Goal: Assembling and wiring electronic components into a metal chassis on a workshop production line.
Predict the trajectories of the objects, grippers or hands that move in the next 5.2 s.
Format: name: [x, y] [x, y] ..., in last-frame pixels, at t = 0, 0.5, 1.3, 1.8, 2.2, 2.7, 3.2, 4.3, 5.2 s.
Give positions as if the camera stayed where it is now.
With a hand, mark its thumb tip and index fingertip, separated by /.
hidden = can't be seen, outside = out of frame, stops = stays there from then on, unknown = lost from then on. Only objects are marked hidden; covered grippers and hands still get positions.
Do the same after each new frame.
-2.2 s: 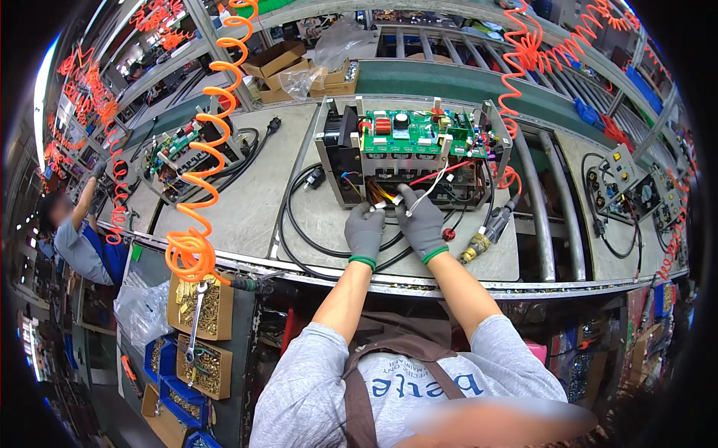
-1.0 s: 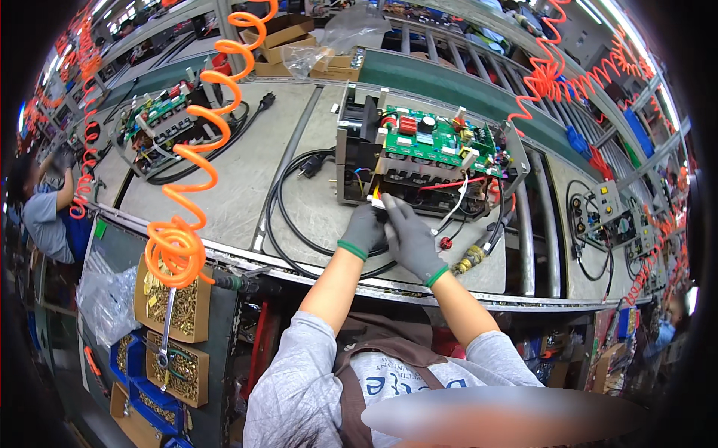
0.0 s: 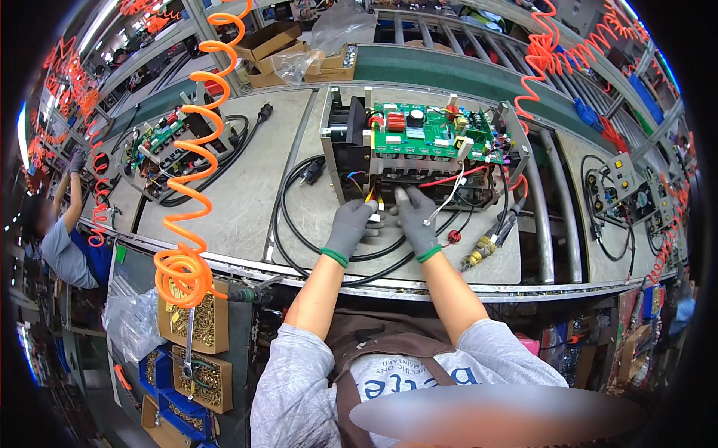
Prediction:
yellow wire bundle with white connector: [372, 198] [375, 194] [372, 194] [380, 194] [381, 196] [394, 191] stops
left hand: [374, 202]/[377, 206] [372, 199]/[378, 203] [371, 212]/[374, 203] [374, 186]/[386, 198] [380, 196]/[379, 201] [391, 193]/[389, 192] [388, 199]/[389, 197] [388, 190]/[387, 185] [386, 190]/[381, 183]
right hand: [396, 193]/[395, 198] [393, 188]/[395, 202] [398, 195]/[391, 202] [385, 202]/[375, 214] [396, 190]/[394, 198] [396, 204]/[395, 184] [399, 193]/[397, 186] [413, 200]/[410, 190] [401, 201]/[405, 198]

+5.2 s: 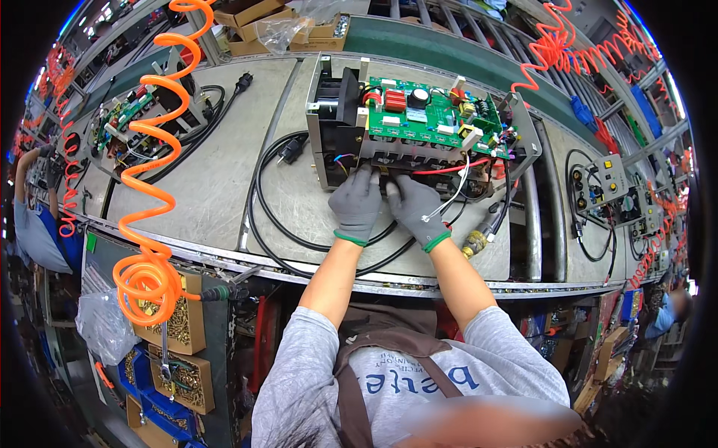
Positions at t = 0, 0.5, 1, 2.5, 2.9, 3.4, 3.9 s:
yellow wire bundle with white connector: [379, 171] [380, 172] [381, 175] hidden hidden [360, 187] [365, 177]
left hand: [374, 174]/[369, 166] [372, 174]/[368, 166] [371, 179]/[370, 167] [368, 191]/[366, 178] [367, 192]/[368, 178] [373, 196]/[355, 196] [363, 184]/[371, 189]
right hand: [390, 187]/[394, 182] [390, 185]/[393, 180] [388, 177]/[397, 181] [389, 193]/[391, 194] [384, 198]/[393, 188] [382, 189]/[391, 191] [378, 197]/[380, 185]

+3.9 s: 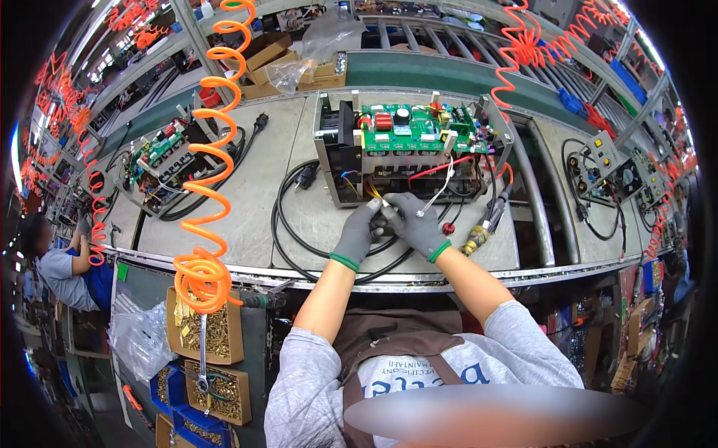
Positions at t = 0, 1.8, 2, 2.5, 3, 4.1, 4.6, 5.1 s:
left hand: [373, 200]/[381, 204] [385, 208]/[384, 205] [382, 202]/[388, 192] [369, 210]/[372, 201] [373, 198]/[391, 202] [373, 199]/[372, 191] [374, 198]/[376, 194] [380, 202]/[378, 193]
right hand: [387, 208]/[387, 198] [396, 218]/[393, 196] [389, 208]/[389, 188] [400, 203]/[398, 193] [389, 204]/[388, 208] [389, 194]/[389, 187] stops

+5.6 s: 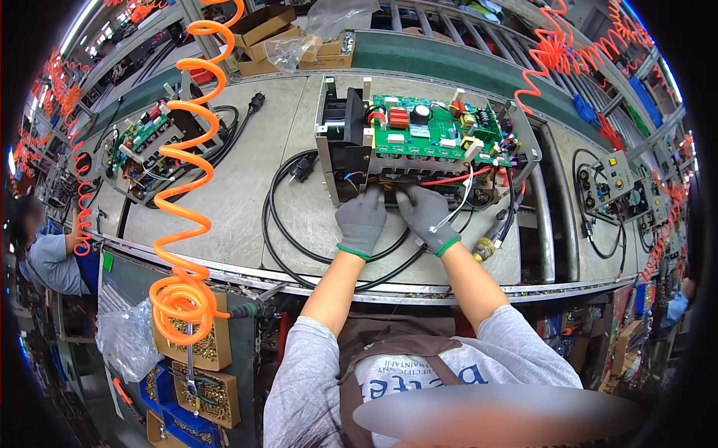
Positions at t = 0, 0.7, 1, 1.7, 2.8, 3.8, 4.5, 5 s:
left hand: [380, 195]/[377, 191] [384, 211]/[379, 201] [380, 202]/[375, 199] [373, 195]/[370, 189] [376, 196]/[377, 190] [379, 198]/[376, 190] [384, 210]/[376, 198] [377, 210]/[372, 202]
right hand: [398, 194]/[403, 195] [399, 210]/[404, 206] [402, 205]/[404, 205] [398, 191]/[404, 191] [395, 192]/[402, 193] [394, 193]/[404, 199] [395, 205]/[404, 204] [398, 210]/[401, 209]

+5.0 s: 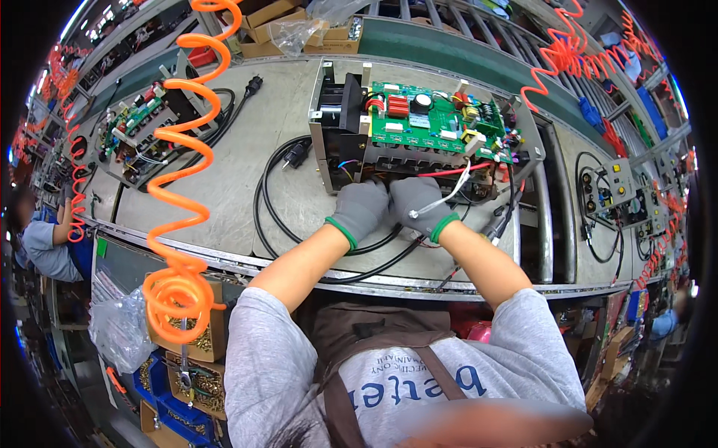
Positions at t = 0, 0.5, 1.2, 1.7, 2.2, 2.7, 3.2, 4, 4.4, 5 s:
metal chassis with green circuit board: [420, 136] [418, 136] [414, 134] [413, 142] [412, 151] [412, 151] [412, 151] [412, 151] [412, 151] [401, 139]
black pneumatic ratchet with orange hose: [244, 302] [244, 302] [244, 302] [244, 302] [266, 283] [286, 317] [317, 344] [416, 290] [417, 287] [420, 268]
yellow and gray pneumatic screwdriver: [495, 226] [495, 226] [495, 226] [495, 226] [481, 240] [502, 214] stops
left hand: [376, 200]/[371, 191] [392, 186]/[369, 180] [376, 188]/[336, 173] [343, 157]/[309, 145] [276, 287]/[295, 282] [302, 312]/[302, 303] [307, 312]/[325, 311] [415, 254]/[415, 249] [417, 253]/[408, 254] [432, 265]/[405, 227]
right hand: [397, 201]/[400, 200] [435, 223]/[428, 206] [501, 202]/[514, 181] [480, 208]/[482, 198] [481, 254]/[473, 234] [469, 263]/[467, 249] [389, 207]/[384, 187] [454, 268]/[450, 252] [428, 269]/[418, 253] [462, 219]/[463, 194]

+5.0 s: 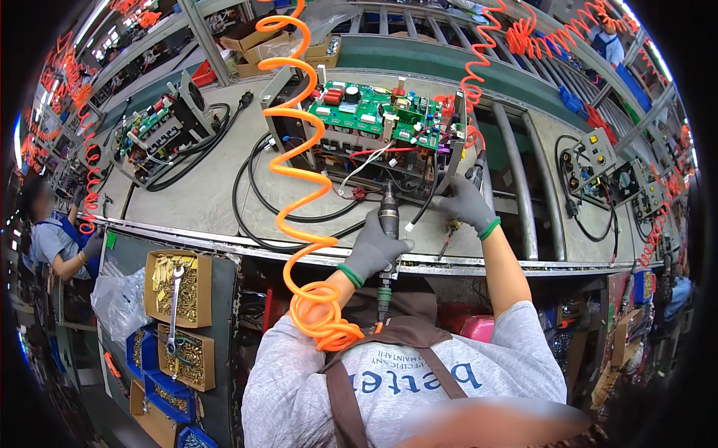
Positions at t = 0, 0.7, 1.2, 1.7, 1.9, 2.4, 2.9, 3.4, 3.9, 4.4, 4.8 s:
black pneumatic ratchet with orange hose: [388, 237] [396, 233] [395, 233] [397, 235] [395, 233] [341, 260] [282, 287] [262, 270] [248, 274] stops
silver combination wrench: [175, 308] [175, 308] [175, 308] [175, 308] [175, 308] [175, 308] [175, 308] [175, 308] [179, 300] [323, 327] [395, 241]
left hand: [406, 242]/[381, 211] [408, 243]/[379, 218] [406, 243]/[381, 214] [410, 244]/[385, 212] [410, 243]/[384, 212] [363, 261]/[357, 210] [280, 268]/[284, 269] [259, 268]/[282, 261] [182, 311]/[176, 304] [313, 355]/[320, 332] [389, 234]/[391, 225]
right hand: [434, 199]/[435, 177] [429, 203]/[430, 180] [432, 203]/[432, 179] [430, 201]/[436, 180] [430, 202]/[435, 173] [432, 198]/[432, 182] [436, 193]/[432, 179] [440, 193]/[442, 174] [436, 182]/[442, 178] [371, 293]/[367, 256] [400, 279]/[398, 283]

